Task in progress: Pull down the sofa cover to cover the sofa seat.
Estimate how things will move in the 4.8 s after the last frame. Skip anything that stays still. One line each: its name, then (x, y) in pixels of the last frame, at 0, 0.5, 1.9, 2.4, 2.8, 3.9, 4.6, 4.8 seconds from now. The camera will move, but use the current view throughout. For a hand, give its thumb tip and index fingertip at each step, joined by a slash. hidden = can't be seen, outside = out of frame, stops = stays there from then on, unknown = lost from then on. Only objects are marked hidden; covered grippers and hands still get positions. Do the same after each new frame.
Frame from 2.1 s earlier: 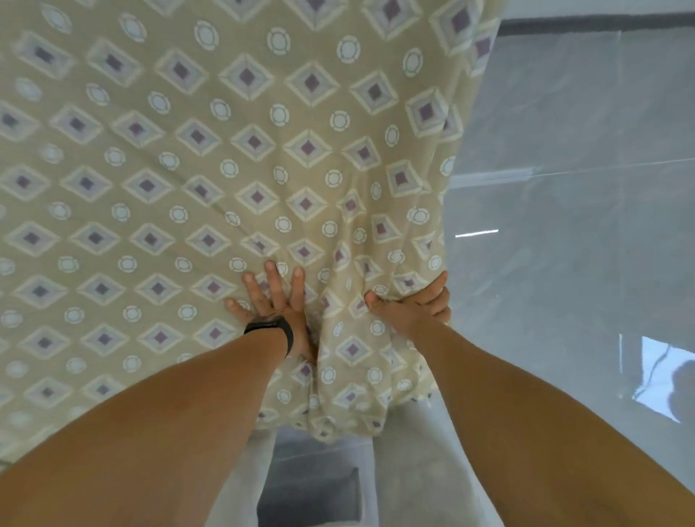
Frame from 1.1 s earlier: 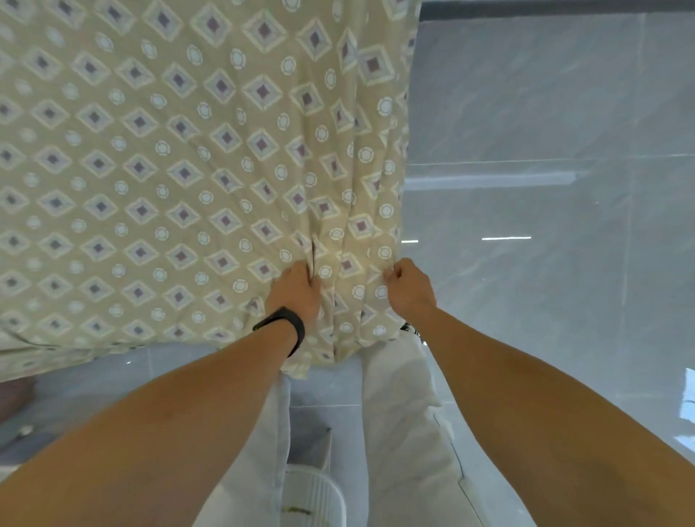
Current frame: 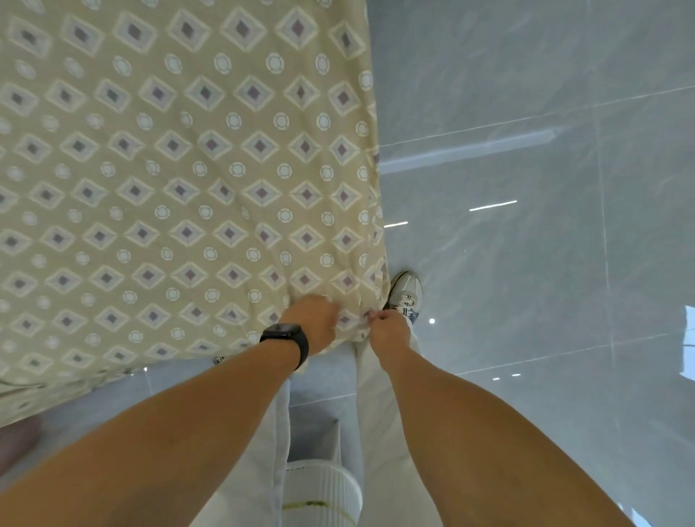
beige diamond-patterned sofa cover: (190, 179) (197, 183) outside outside hidden hidden outside outside
left hand: (327, 322)/(330, 322) (325, 340)/(333, 325) outside outside outside outside outside outside
right hand: (372, 311)/(368, 317) (426, 318)/(428, 312) outside outside outside outside outside outside

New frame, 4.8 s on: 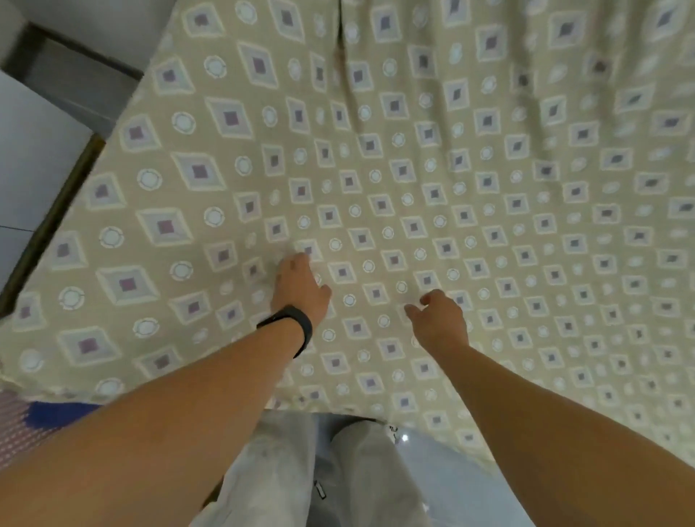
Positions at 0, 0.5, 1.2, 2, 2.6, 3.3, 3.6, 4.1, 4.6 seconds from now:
beige diamond-patterned sofa cover: (391, 201) (414, 204) (418, 170) (594, 175) (635, 187) outside outside outside outside
left hand: (323, 283)/(304, 261) (382, 160)/(382, 127) (394, 97)/(380, 83) (539, 227)/(534, 168) (562, 207)/(513, 184) (665, 278)/(636, 233) (661, 272)/(655, 233) (658, 272)/(675, 236) outside
right hand: (409, 303)/(422, 300) (435, 179)/(455, 158) (462, 134)/(464, 153) (575, 218)/(590, 203) (591, 203)/(576, 208) (671, 254)/(664, 248) (671, 250)/(658, 250) outside outside

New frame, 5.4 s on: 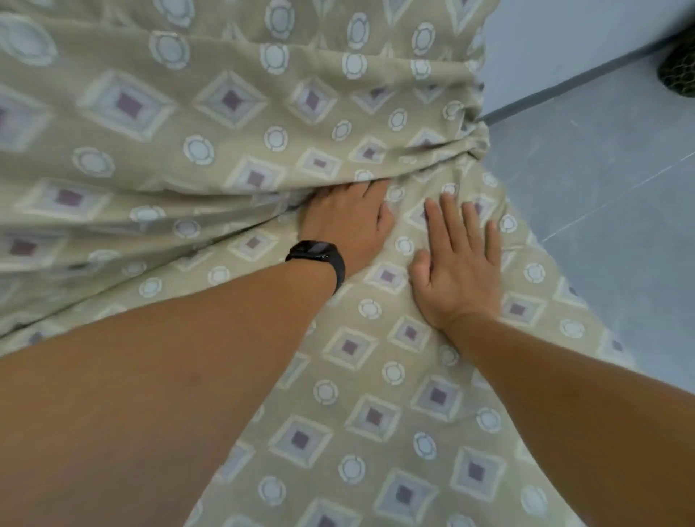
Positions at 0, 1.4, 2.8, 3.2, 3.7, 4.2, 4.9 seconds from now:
beige diamond-patterned sofa cover: (271, 223) outside outside outside outside outside hidden
right hand: (424, 252)/(436, 206) outside unknown

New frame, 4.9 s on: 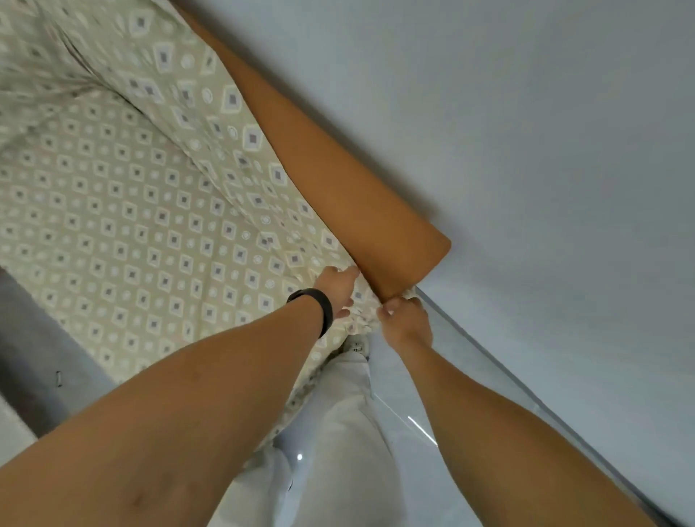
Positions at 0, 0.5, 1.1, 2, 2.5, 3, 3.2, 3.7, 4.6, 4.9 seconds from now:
beige diamond-patterned sofa cover: (163, 196) (158, 191) (162, 172) (181, 164) (174, 158) (170, 158) (173, 177) (138, 234) (138, 234) (222, 279)
left hand: (355, 269)/(342, 273) (365, 262)/(369, 271) (402, 258)/(408, 268) (380, 195)/(387, 190) (281, 158)/(310, 147) (327, 148)/(333, 126) (309, 143)/(314, 146) (167, 325)/(184, 322) (146, 448)/(147, 438) (221, 426)/(205, 417)
right hand: (383, 307)/(386, 311) (385, 307)/(394, 300) (402, 295)/(404, 302) (408, 224)/(416, 209) (372, 173)/(377, 167) (377, 204)/(398, 163) (378, 208)/(390, 183) (220, 307)/(231, 269) (158, 427)/(175, 413) (243, 383)/(264, 369)

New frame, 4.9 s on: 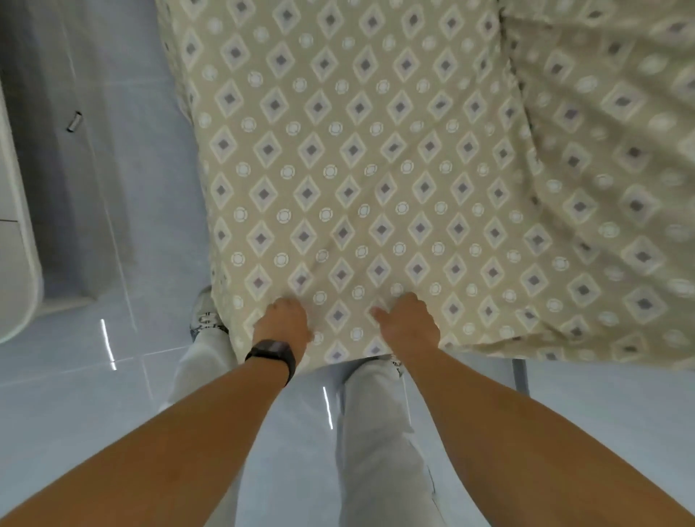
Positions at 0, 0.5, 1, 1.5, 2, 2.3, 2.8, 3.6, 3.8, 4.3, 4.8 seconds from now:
beige diamond-patterned sofa cover: (418, 163) (432, 181) (439, 177) (450, 178) (459, 184) (474, 172) (510, 94) (636, 13) outside (426, 68) (426, 68)
left hand: (310, 332)/(289, 306) (319, 340)/(318, 343) (395, 307)/(394, 300) (426, 286)/(463, 242) (475, 278)/(507, 237) (530, 271)/(525, 239) (592, 246)/(613, 233) outside outside outside (481, 269)/(478, 261)
right hand: (377, 305)/(403, 304) (399, 311)/(400, 313) (458, 300)/(460, 291) (519, 295)/(519, 295) (520, 270)/(518, 277) (526, 265)/(506, 276) (674, 295)/(685, 264) outside outside outside (563, 294)/(550, 273)

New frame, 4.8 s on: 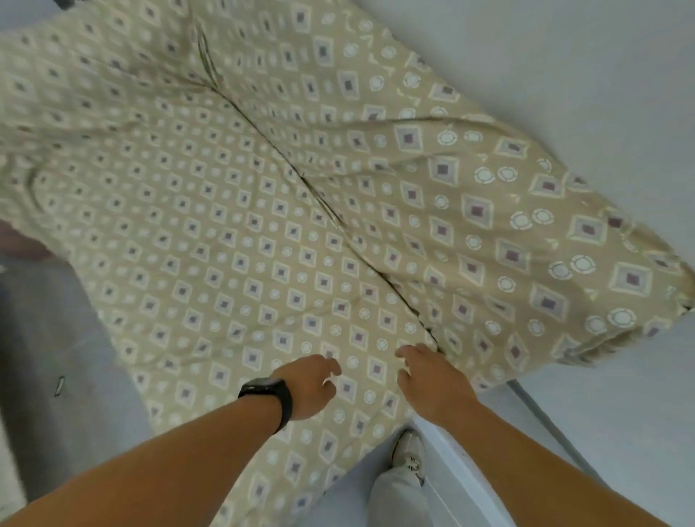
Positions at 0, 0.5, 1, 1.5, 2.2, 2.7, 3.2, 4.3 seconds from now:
beige diamond-patterned sofa cover: (293, 223) (293, 223) (293, 223) (238, 362) (225, 334) (291, 226) (291, 226) (281, 235)
left hand: (332, 376)/(340, 366) outside/(51, 518) outside (192, 506)/(210, 494) outside/(190, 524) (16, 353)/(40, 354) (9, 259)/(32, 262) (72, 259)/(83, 262)
right hand: (403, 363)/(395, 347) (58, 524)/(82, 499) outside/(182, 513) outside outside/(203, 515) (77, 346)/(100, 340) (80, 286)/(100, 288) (85, 301)/(107, 294)

